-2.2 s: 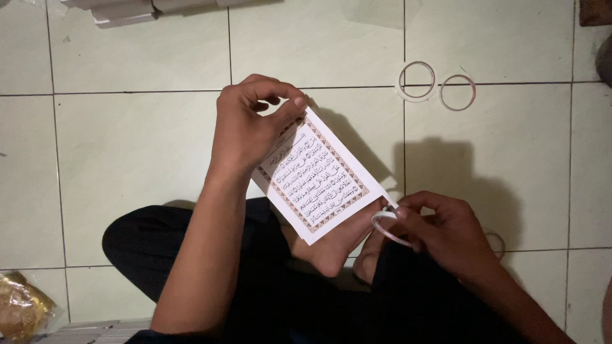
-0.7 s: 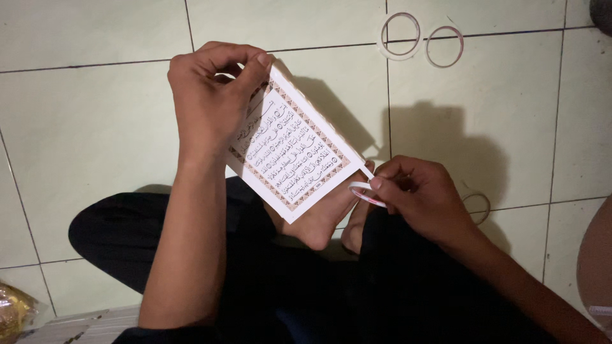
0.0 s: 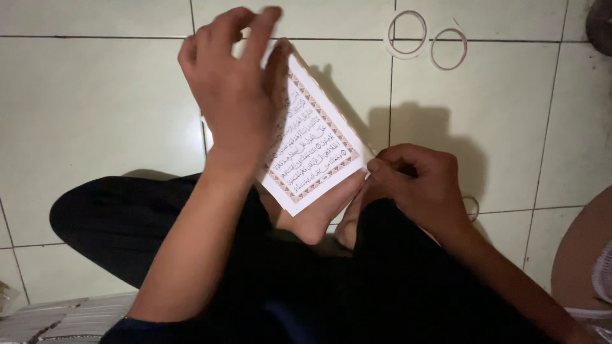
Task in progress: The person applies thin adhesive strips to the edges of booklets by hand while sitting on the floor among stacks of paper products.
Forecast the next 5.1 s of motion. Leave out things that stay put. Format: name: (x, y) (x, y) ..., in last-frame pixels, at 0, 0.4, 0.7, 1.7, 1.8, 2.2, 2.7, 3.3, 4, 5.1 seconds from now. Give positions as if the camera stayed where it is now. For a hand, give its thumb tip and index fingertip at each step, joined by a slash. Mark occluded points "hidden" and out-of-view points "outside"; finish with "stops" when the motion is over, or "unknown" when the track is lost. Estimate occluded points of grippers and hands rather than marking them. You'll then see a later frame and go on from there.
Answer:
thin white tape roll: (391, 173) (399, 162) (407, 153) (398, 163) (399, 165) (399, 160) (393, 193) (373, 176) (366, 189) (358, 186)
white booklet with ornate border: (298, 140) (298, 140) (298, 140) (60, 77) (62, 61) (147, 96) (141, 95) stops
left hand: (282, 38)/(277, 17) (353, 133)/(342, 110) (352, 141)/(339, 131) outside outside (150, 139)/(132, 141) (380, 205)/(395, 179) (348, 164)/(338, 162) (290, 57)/(293, 58) (284, 54)/(287, 55)
right hand: (374, 170)/(377, 176) (381, 168)/(379, 171) (401, 156)/(402, 169) (404, 153)/(401, 148) (405, 155)/(403, 151) (410, 155)/(409, 151) (384, 207)/(394, 210) (379, 195)/(369, 165) (371, 190)/(366, 191) (364, 182)/(366, 191)

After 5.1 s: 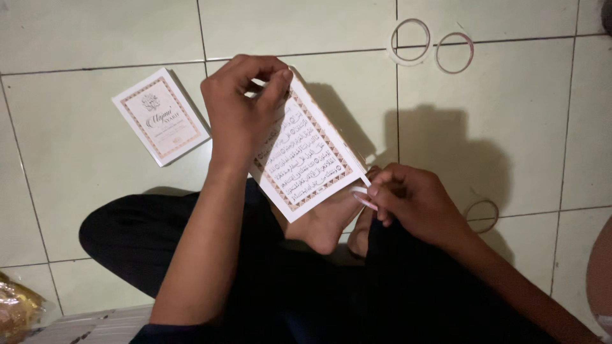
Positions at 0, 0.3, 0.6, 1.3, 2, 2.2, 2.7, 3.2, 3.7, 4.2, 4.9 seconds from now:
thin white tape roll: (366, 199) (364, 196) (364, 196) (365, 192) hidden hidden hidden hidden hidden (390, 177) (397, 205)
white booklet with ornate border: (298, 150) (298, 150) (298, 150) (298, 150) (298, 150) (298, 150) (264, 157) (238, 169) (81, 94) (166, 123) (166, 122)
left hand: (286, 78)/(289, 79) (287, 79)/(290, 80) (286, 80)/(290, 82) (297, 89)/(297, 80) (366, 188)/(368, 171) (358, 180)/(359, 175) (358, 199)/(335, 162) (276, 241)/(286, 192) (57, 169)/(29, 157) (172, 160)/(128, 160) (372, 208)/(377, 210)
right hand: (371, 195)/(374, 203) (368, 188)/(379, 202) (368, 189)/(373, 199) (369, 185)/(372, 196) (374, 202)/(382, 192) (386, 178)/(392, 183) (387, 184)/(393, 189) (390, 185)/(395, 193) (385, 191)/(391, 194) (381, 185)/(380, 177) (375, 209)/(367, 208)

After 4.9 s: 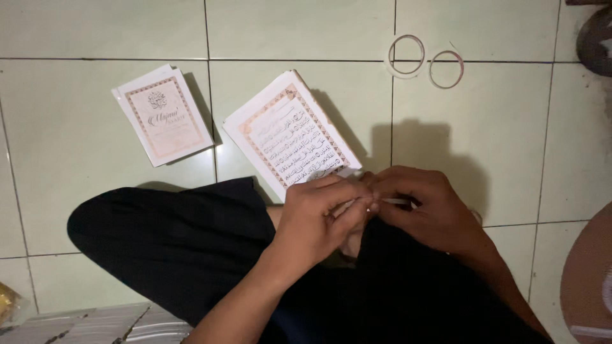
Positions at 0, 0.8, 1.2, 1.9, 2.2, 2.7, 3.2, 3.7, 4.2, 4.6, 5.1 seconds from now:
thin white tape roll: (394, 202) (360, 192) (357, 191) (361, 191) (358, 187) (360, 180) (358, 179) (370, 169) hidden hidden hidden
white booklet with ornate border: (293, 137) (293, 137) (293, 137) (293, 137) (293, 137) (293, 137) (293, 137) (293, 137) (293, 137) (293, 137) (271, 156)
left hand: (370, 203)/(375, 204) (291, 78)/(296, 76) (290, 77)/(295, 73) (294, 76)/(296, 73) (295, 75)/(295, 70) (293, 76)/(292, 70) (295, 75)/(297, 76) (307, 89)/(289, 68) (309, 91)/(295, 56) (371, 199)/(357, 131) (337, 218)/(328, 185)
right hand: (371, 206)/(364, 204) (368, 181)/(362, 178) (364, 179)/(360, 178) (360, 177)/(362, 185) (362, 176)/(362, 183) (366, 174)/(365, 180) (364, 177)/(364, 184) (360, 168)/(363, 165) (379, 169)/(377, 171) (364, 184)/(363, 183) (363, 184)/(368, 186)

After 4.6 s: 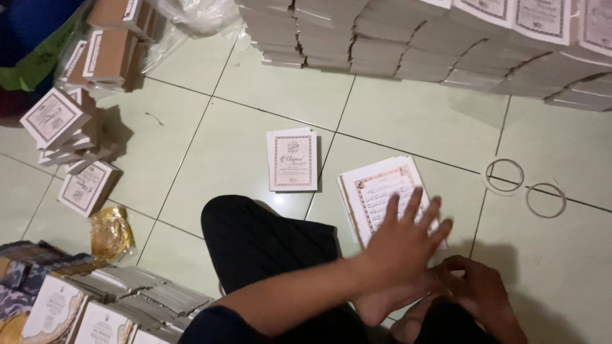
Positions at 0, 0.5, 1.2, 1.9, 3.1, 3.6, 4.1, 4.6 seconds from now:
thin white tape roll: hidden hidden (444, 288) (446, 286) (441, 268) (433, 269) (439, 269) (438, 264)
white booklet with ornate border: (387, 203) (381, 215) (293, 148) (298, 159) stops
left hand: (451, 286)/(452, 224) (423, 281)/(423, 251) (272, 181)/(262, 178) (391, 257)/(383, 231) (430, 222)/(430, 222) (419, 180)/(420, 180) (413, 172)/(415, 169) (407, 170)/(413, 166)
right hand: (442, 275)/(440, 276) (440, 277)/(443, 282) (437, 283)/(436, 282) (449, 308)/(435, 274) (448, 274)/(450, 263) (436, 270)/(439, 275) (446, 271)/(444, 275) (444, 262)/(441, 269)

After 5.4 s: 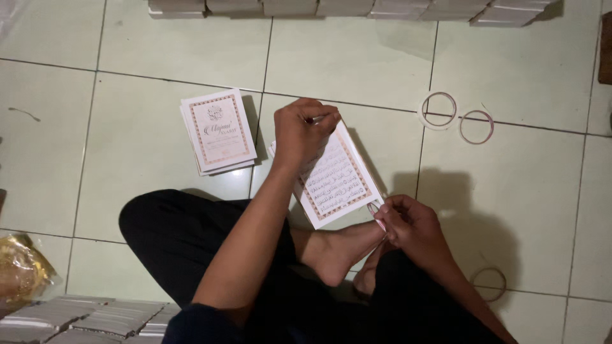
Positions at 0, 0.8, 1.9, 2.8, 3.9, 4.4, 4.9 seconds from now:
thin white tape roll: (379, 217) (379, 207) hidden (398, 185) (385, 218) stops
white booklet with ornate border: (331, 175) (331, 175) (331, 175) (331, 175) (320, 176) (304, 180) (194, 104)
left hand: (337, 121)/(340, 115) (334, 119)/(337, 118) (329, 118)/(336, 121) (378, 171)/(335, 114) (359, 212)/(368, 195) (330, 187)/(346, 161) (155, 142)/(140, 123)
right hand: (386, 211)/(382, 215) (386, 203)/(382, 211) (387, 198)/(390, 197) (389, 199)/(391, 197) (372, 222)/(374, 228) (377, 225)/(377, 223) (380, 223)/(381, 220)

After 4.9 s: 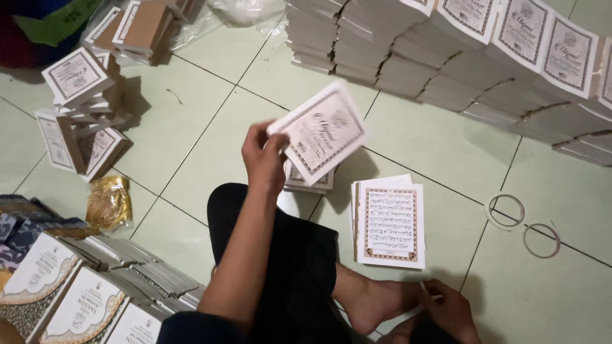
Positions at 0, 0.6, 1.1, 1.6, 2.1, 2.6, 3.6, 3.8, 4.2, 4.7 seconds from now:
thin white tape roll: (430, 292) (430, 291) (432, 272) (436, 279) (441, 287) (448, 298) (431, 286) (428, 283) (437, 295) (423, 294)
white booklet with ornate border: (320, 132) (305, 155) stops
stack of booklets with Arabic text: (390, 224) (390, 224) (390, 224) (399, 223) (426, 219) stops
left hand: (284, 148)/(279, 131) (294, 184)/(279, 177) (338, 204)/(345, 214) (357, 212)/(385, 208) (381, 206)/(380, 211) (427, 285)/(431, 266) (414, 290)/(411, 288) (401, 271)/(407, 271) (390, 234)/(393, 232) (381, 204)/(381, 205)
right hand: (421, 295)/(421, 293) (420, 291)/(418, 291) (438, 253)/(437, 251) (434, 229)/(427, 226) (467, 223)/(462, 220) (429, 303)/(422, 297) (419, 291)/(413, 276) (416, 296)/(420, 275) (442, 289)/(440, 284) (431, 282)/(426, 277)

